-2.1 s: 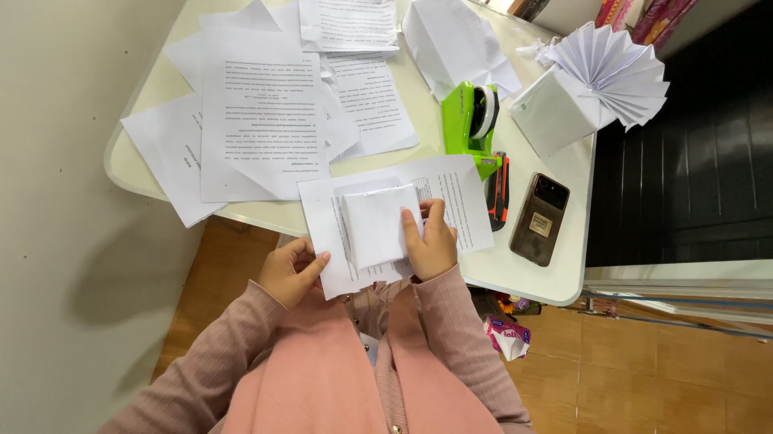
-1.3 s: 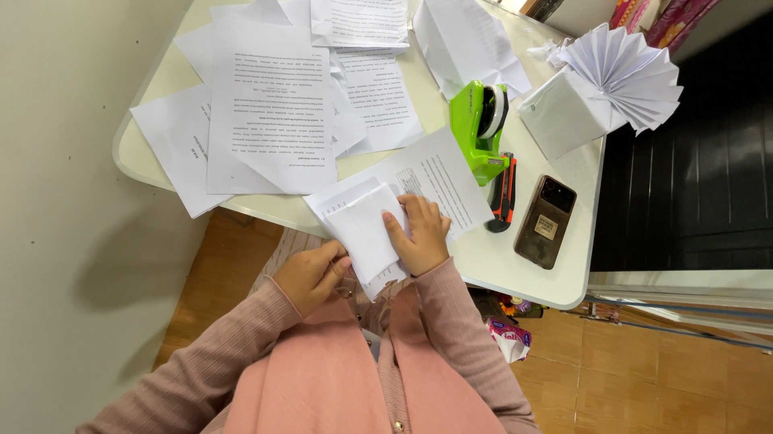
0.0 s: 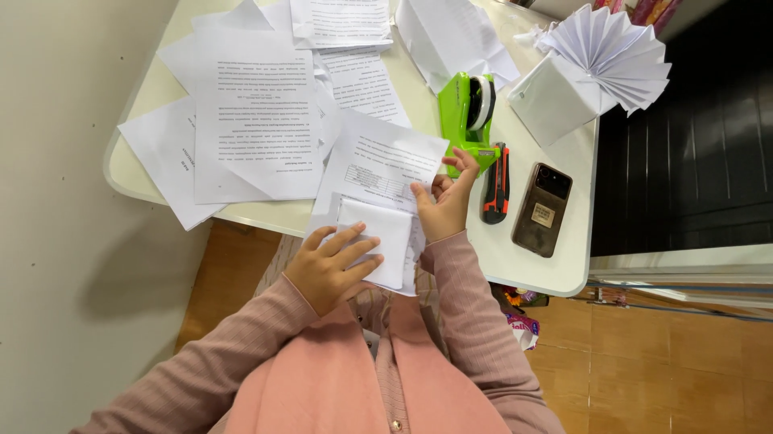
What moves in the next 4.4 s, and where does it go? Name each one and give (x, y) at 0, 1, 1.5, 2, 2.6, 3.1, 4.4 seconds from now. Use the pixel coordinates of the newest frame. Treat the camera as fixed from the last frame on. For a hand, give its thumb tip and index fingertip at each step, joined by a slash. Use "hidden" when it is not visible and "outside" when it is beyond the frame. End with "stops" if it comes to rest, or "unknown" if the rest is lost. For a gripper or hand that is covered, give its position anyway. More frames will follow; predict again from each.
small white paper-wrapped box: (373, 242) (396, 230) stops
printed white wrapping sheet: (379, 190) (392, 184) stops
left hand: (378, 287)/(378, 262) (405, 268)/(403, 246) (406, 268)/(402, 246) (398, 266)/(403, 246) (386, 264)/(400, 245) (387, 262)/(406, 235) (387, 261)/(396, 253)
right hand: (412, 186)/(457, 150) (483, 129)/(482, 144) (495, 155)/(495, 166) (477, 175)/(484, 182) (479, 173)/(484, 180) (424, 264)/(423, 274) (395, 264)/(393, 272)

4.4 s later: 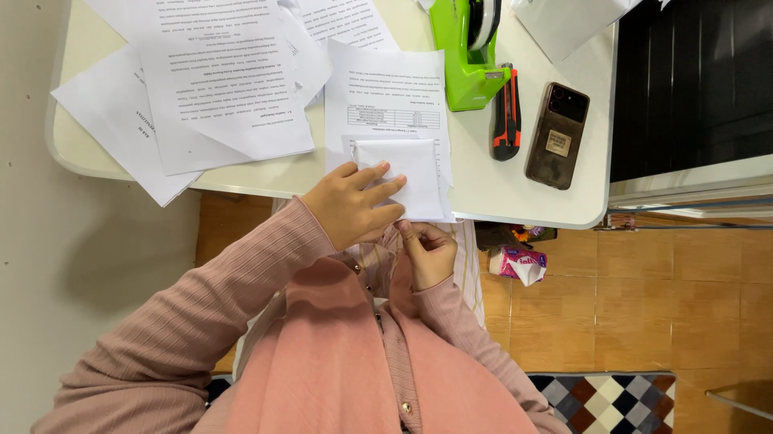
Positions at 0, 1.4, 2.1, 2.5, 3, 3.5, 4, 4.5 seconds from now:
small white paper-wrapped box: (397, 178) (408, 194) (399, 197) (396, 190) (386, 181) hidden hidden hidden
printed white wrapping sheet: (388, 129) (400, 141) (394, 144) (403, 132) (399, 142) (412, 150) (407, 155) (407, 161)
left hand: (391, 217)/(400, 208) (405, 94)/(394, 46) (386, 91)/(381, 58) (408, 76)/(400, 62) (414, 102)/(405, 99) (395, 187)/(402, 172) (395, 189)/(396, 177) (385, 189)/(391, 192)
right hand: (399, 218)/(398, 228) (384, 237)/(385, 197) (388, 248)/(387, 189) (386, 243)/(389, 155) (388, 224)/(389, 147) (385, 199)/(400, 179) (399, 197)/(437, 191) (408, 205)/(408, 196)

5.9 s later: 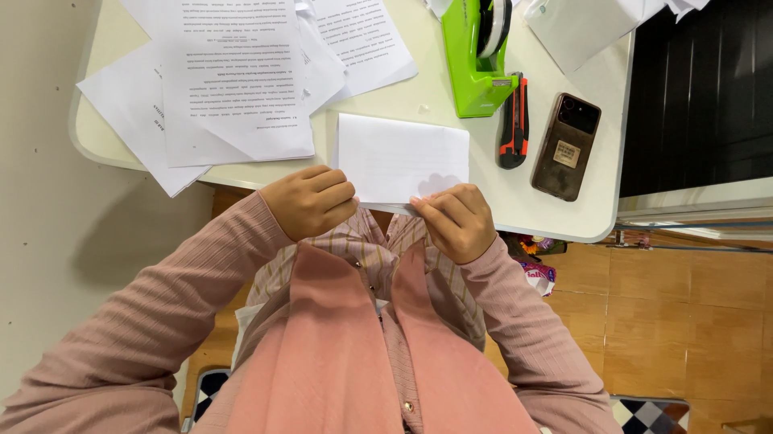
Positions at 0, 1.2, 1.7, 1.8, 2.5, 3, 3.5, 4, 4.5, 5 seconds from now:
printed white wrapping sheet: (402, 162) (408, 151) (415, 152) (414, 151) (406, 139) stops
left hand: (357, 197)/(341, 209) (397, 188)/(383, 182) (409, 189)/(424, 145) (408, 191)/(423, 142) (408, 183)/(398, 132) (409, 180)/(395, 140) (407, 180)/(393, 139) (407, 179)/(392, 139) (409, 184)/(393, 146) (399, 184)/(394, 148)
right hand: (423, 201)/(412, 200) (415, 200)/(414, 201) (421, 194)/(418, 196) (425, 193)/(421, 193) (513, 62)/(510, 64) (511, 58)/(507, 71) (493, 99)/(489, 110) (477, 127)/(478, 134) (416, 181)/(413, 188) (407, 179)/(411, 192)

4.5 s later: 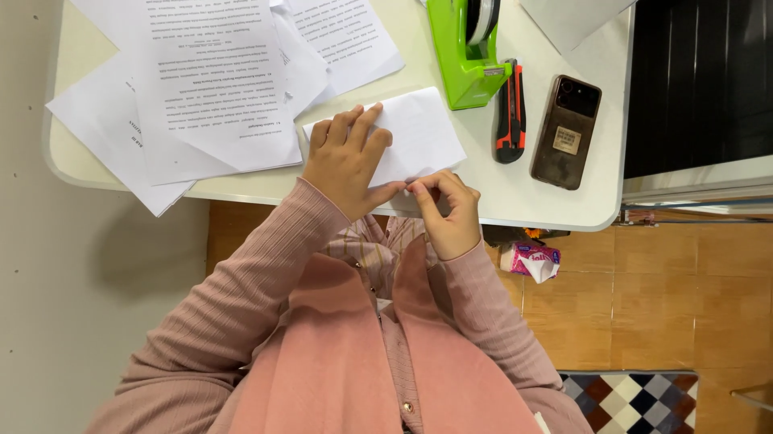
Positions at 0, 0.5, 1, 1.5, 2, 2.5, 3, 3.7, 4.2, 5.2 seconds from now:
small white paper-wrapped box: hidden hidden hidden hidden hidden hidden (415, 180) (440, 216) (432, 216) (425, 214)
printed white wrapping sheet: (396, 139) (395, 140) (393, 141) (390, 139) (390, 140) (418, 146) (423, 177) (442, 227) (433, 226) (421, 220)
left hand: (404, 187)/(385, 148) (393, 187)/(385, 151) (392, 188)/(385, 153) (387, 185)/(375, 147) (384, 194)/(393, 103) (431, 215)/(346, 125) (400, 216)/(324, 184) (393, 226)/(381, 233) (389, 219)/(369, 230) (382, 221)/(363, 227)
right hand: (410, 184)/(407, 192) (401, 181)/(406, 194) (402, 178)/(411, 196) (403, 179)/(426, 204) (411, 188)/(425, 187) (423, 191)/(449, 151) (475, 219)/(547, 190) (471, 246)/(481, 218) (529, 287)/(486, 235) (452, 289)/(484, 228)

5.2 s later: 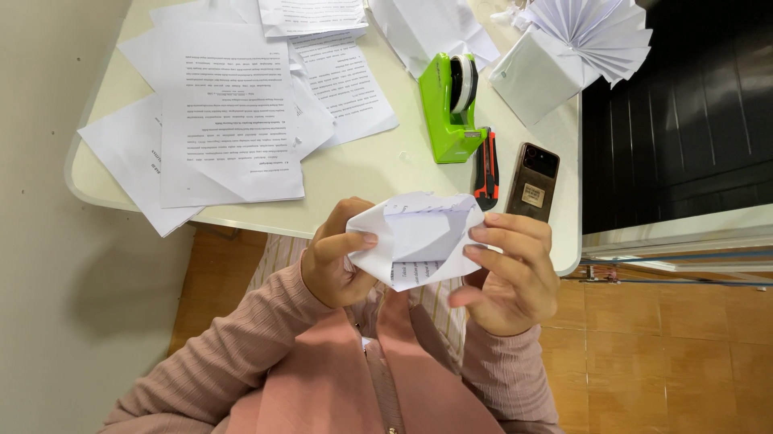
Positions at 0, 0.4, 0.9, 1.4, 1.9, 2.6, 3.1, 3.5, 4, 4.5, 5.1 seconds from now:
small white paper-wrapped box: (422, 236) (422, 229) (443, 235) (437, 237) (431, 237) (431, 221) (432, 238) (433, 240) (430, 240) (429, 240) (419, 224)
printed white wrapping sheet: (418, 241) (420, 230) (435, 248) (431, 247) (427, 239) (425, 215) (427, 232) (424, 231) (425, 235) (423, 231) (415, 219)
left hand: (382, 243)/(370, 243) (386, 243)/(372, 236) (399, 249)/(388, 250) (396, 250)/(385, 252) (395, 253)/(382, 250) (405, 245)/(405, 226) (402, 254)/(414, 242) (395, 257)/(408, 239) (393, 253)/(407, 243) (396, 249)/(410, 237) (393, 247)/(400, 224)
right hand: (443, 300)/(469, 251) (451, 263)/(459, 244) (449, 273)/(499, 276) (468, 290)/(579, 285) (454, 273)/(478, 244) (494, 251)/(534, 218) (432, 238)/(436, 229) (503, 230)/(447, 215) (467, 228)/(474, 198) (448, 261)/(441, 242) (451, 245)/(446, 225)

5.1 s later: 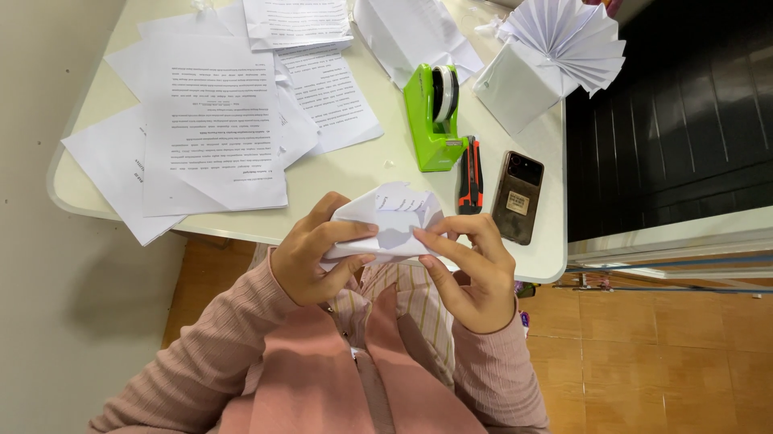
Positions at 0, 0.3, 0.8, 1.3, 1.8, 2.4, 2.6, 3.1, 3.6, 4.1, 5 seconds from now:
printed white wrapping sheet: (390, 225) (389, 223) (379, 220) (381, 227) (382, 247) (380, 253) (381, 254) (381, 264) (385, 250) (392, 234) (390, 237)
left hand: (370, 254)/(375, 231) (371, 253)/(376, 232) (369, 240)/(363, 225) (367, 247)/(365, 237) (366, 258)/(366, 231) (368, 256)/(365, 222) (364, 253)/(362, 221) (372, 254)/(371, 215) (368, 250)/(356, 210) (374, 260)/(356, 234) (375, 262)/(362, 245)
right hand: (425, 251)/(419, 231) (425, 246)/(417, 238) (411, 235)/(426, 226) (423, 232)/(485, 162) (423, 241)/(415, 229) (429, 233)/(423, 234) (429, 268)/(436, 246) (436, 261)/(442, 252) (450, 235)/(475, 230) (432, 256)/(450, 250) (455, 246)/(451, 250)

